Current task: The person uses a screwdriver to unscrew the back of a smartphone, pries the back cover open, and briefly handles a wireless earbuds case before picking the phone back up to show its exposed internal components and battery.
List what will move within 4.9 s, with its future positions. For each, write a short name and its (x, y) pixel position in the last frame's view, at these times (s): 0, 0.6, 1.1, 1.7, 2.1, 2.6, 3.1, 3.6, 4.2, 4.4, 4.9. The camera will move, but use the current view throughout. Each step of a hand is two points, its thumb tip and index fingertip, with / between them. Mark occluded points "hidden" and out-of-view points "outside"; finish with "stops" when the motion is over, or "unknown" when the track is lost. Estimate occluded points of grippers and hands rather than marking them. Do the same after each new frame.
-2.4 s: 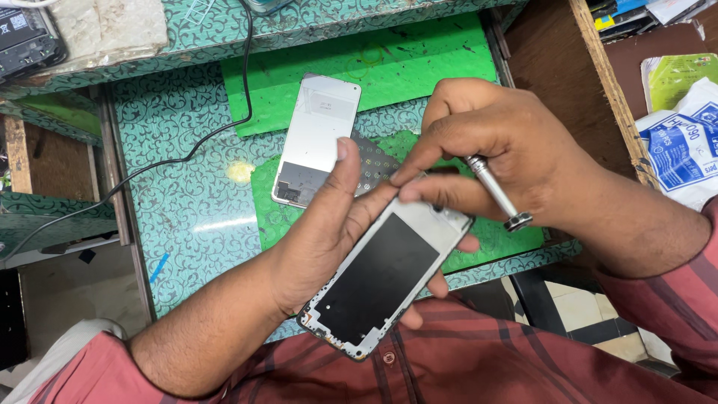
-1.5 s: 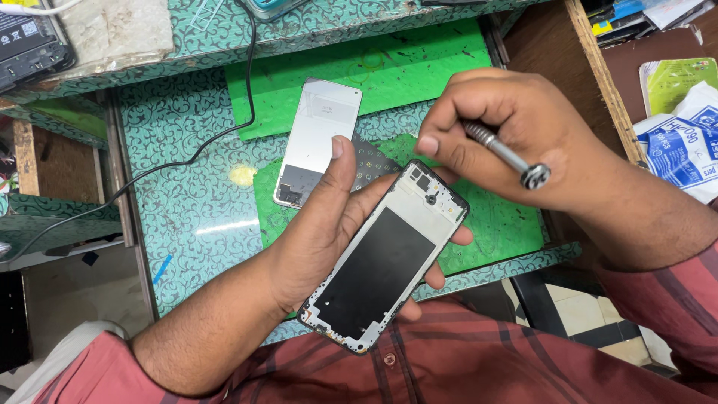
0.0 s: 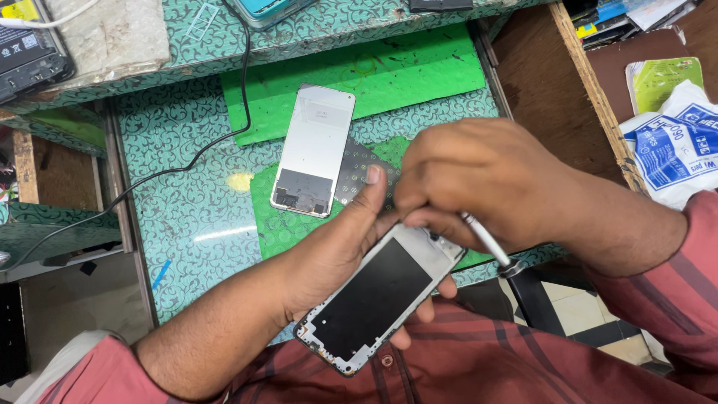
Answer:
opened smartphone body with grey and black inner frame: (381, 290) (376, 265) (280, 200) (263, 198) (246, 210) (332, 202) (417, 198) (423, 189) (425, 194) stops
silver precision screwdriver: (477, 230) (556, 100) (595, 269) (617, 278) (623, 289) (592, 193) (525, 162) (469, 201) (466, 207) (463, 209) (466, 185)
left hand: (370, 165)/(451, 235) (331, 147)/(454, 198) (224, 112)/(308, 107) (256, 123)/(292, 98) (261, 113)/(287, 91) (273, 124)/(355, 114) (401, 200)/(408, 121) (415, 194)/(412, 107) (412, 207)/(420, 140) (412, 211)/(426, 145) (412, 192)/(418, 149)
right hand: (408, 223)/(414, 205) (491, 73)/(501, 55) (502, 279)/(458, 265) (482, 254)/(446, 266) (506, 267)/(473, 298) (592, 185)/(484, 252) (466, 149)/(482, 116) (406, 202)/(437, 183) (393, 210)/(433, 198) (388, 206)/(435, 197) (392, 185)/(434, 173)

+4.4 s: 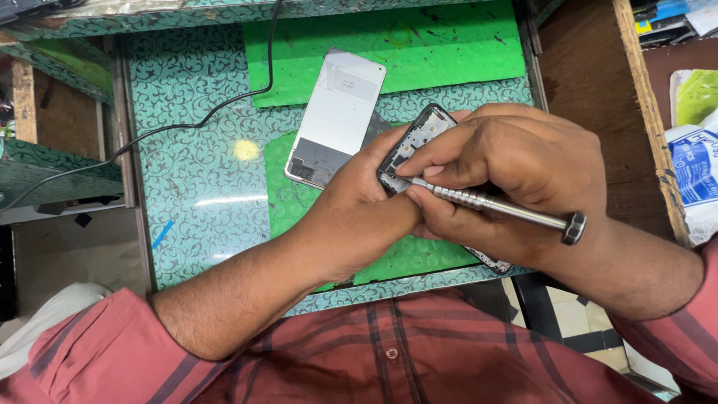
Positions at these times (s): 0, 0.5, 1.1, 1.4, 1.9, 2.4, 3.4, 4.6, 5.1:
opened smartphone body with grey and black inner frame: (449, 189) (446, 189) (432, 193) (423, 182) (429, 185) (438, 187) (445, 187) (443, 197) (446, 199)
silver precision screwdriver: (489, 204) (496, 178) (483, 162) (467, 179) (479, 205) (478, 200) (525, 162) stops
left hand: (428, 200)/(451, 132) (432, 180)/(442, 136) (418, 179)/(421, 136) (409, 176)/(412, 130) (415, 192)/(424, 117) (418, 193)/(425, 120) (429, 183)/(433, 129) (431, 193)/(431, 132) (436, 193)/(438, 135)
right hand: (408, 192)/(462, 187) (415, 170)/(463, 162) (420, 153)/(459, 142) (409, 167)/(448, 152) (407, 200)/(451, 183) (409, 208)/(450, 189) (441, 140)/(490, 134) (433, 154)/(478, 144) (437, 156)/(480, 142)

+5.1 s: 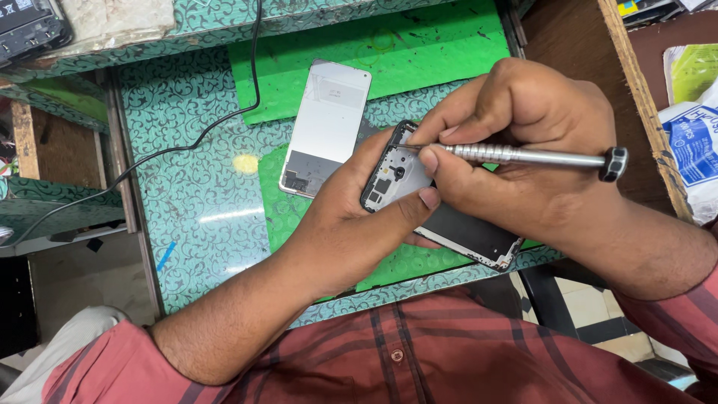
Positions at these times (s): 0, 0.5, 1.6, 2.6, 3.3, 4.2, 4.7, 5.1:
left hand: (432, 194)/(430, 135) (428, 183)/(430, 137) (431, 186)/(434, 162) (427, 188)/(433, 152) (426, 195)/(428, 161) stops
right hand: (429, 157)/(471, 140) (430, 162)/(458, 145) (425, 164)/(460, 144) (427, 167)/(465, 154) (422, 175)/(452, 158) (420, 177)/(451, 160) (425, 173)/(458, 154) (423, 179)/(456, 164)

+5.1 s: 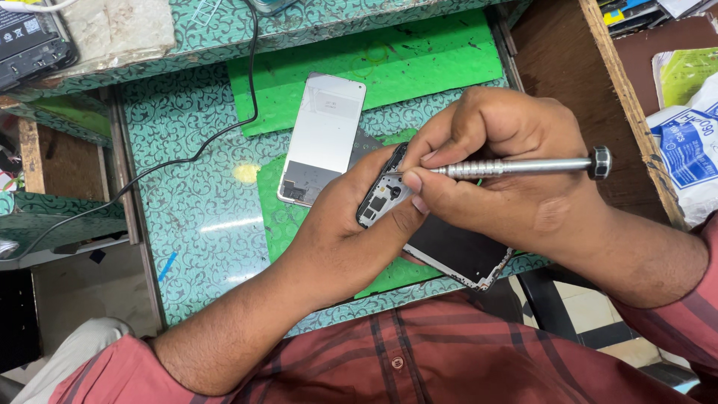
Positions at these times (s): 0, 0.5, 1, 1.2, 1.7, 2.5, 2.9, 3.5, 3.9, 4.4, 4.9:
opened smartphone body with grey and black inner frame: (434, 217) (434, 215) (433, 215) (432, 214) (433, 218) (434, 218) (433, 215) (431, 218) (394, 210) (368, 204) (349, 200)
silver precision screwdriver: (505, 167) (506, 167) (503, 169) (505, 168) (497, 173) (496, 172) (504, 174) (490, 175) (496, 82) (422, 184) (511, 162)
left hand: (426, 202)/(428, 167) (423, 200)/(430, 164) (423, 200)/(430, 161) (426, 197)/(432, 158) (422, 203)/(427, 164) (421, 202)/(424, 163) (423, 197)/(429, 165) (414, 202)/(422, 164) (372, 183)/(378, 146) (336, 179)/(342, 152) (300, 167)/(296, 143)
right hand: (418, 186)/(450, 171) (420, 183)/(449, 169) (418, 182)/(450, 167) (421, 181)/(450, 167) (415, 188)/(446, 175) (413, 182)/(441, 172) (412, 186)/(442, 172) (404, 184)/(436, 172) (442, 135)/(442, 115) (407, 209)/(423, 175) (530, 386)/(509, 355)

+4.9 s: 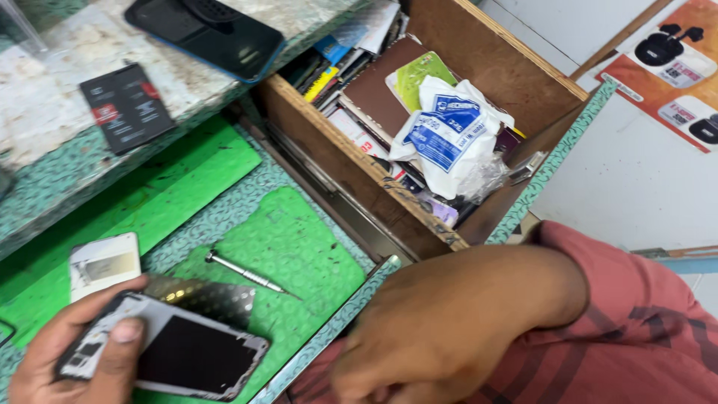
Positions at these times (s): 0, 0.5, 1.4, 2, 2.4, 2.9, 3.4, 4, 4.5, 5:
opened smartphone body with grey and black inner frame: (166, 346) (160, 346) (166, 385) stops
grey wireless earbuds case: hidden (414, 208) (399, 132) (384, 61) (235, 289) (229, 290) (215, 297) (220, 314) (252, 354) (340, 318)
grey wireless earbud: hidden hidden hidden hidden hidden (272, 273) (262, 266) (277, 209) (282, 291) (351, 232)
left hand: (136, 319)/(126, 296) (95, 314)/(99, 302) (131, 278)/(138, 254) (149, 257)/(142, 218) (274, 299)/(221, 234) (274, 308)/(182, 210) (272, 307)/(161, 222) (269, 320)/(230, 273) (322, 353)/(253, 311) (288, 365)/(258, 320)
right hand: outside/(374, 400) (436, 150)/(440, 145) (430, 189)/(412, 177) (394, 96)/(378, 64) (288, 274)/(271, 249) (284, 233)/(269, 219) (288, 275)/(269, 261) (294, 198)/(284, 193) (297, 288)/(288, 267) (370, 237)/(355, 218)

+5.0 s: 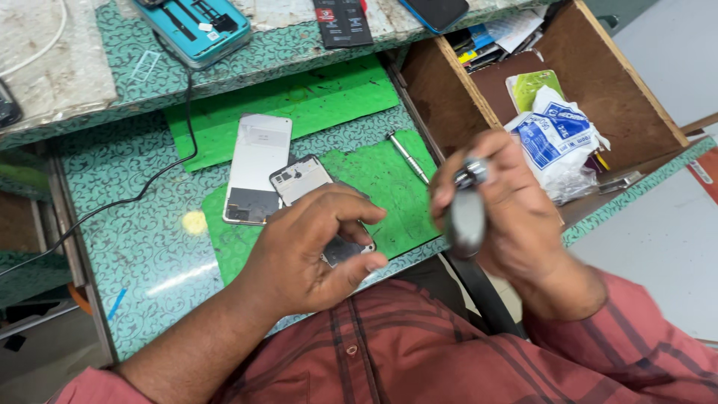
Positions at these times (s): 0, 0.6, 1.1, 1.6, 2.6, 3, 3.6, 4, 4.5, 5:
grey wireless earbud: (472, 173) (519, 147) (493, 204) (416, 253) hidden hidden hidden hidden hidden hidden
left hand: (385, 261)/(373, 217) (363, 232)/(364, 211) (315, 188)/(325, 201) (347, 201)/(349, 172) (287, 148)/(290, 124) (286, 153)/(289, 130) (295, 164)/(293, 148) (330, 214)/(306, 161) (333, 206)/(317, 154) (340, 201)/(338, 157)
right hand: (493, 178)/(478, 164) (525, 144)/(528, 137) (513, 204)/(510, 196) (437, 255)/(437, 240) unknown

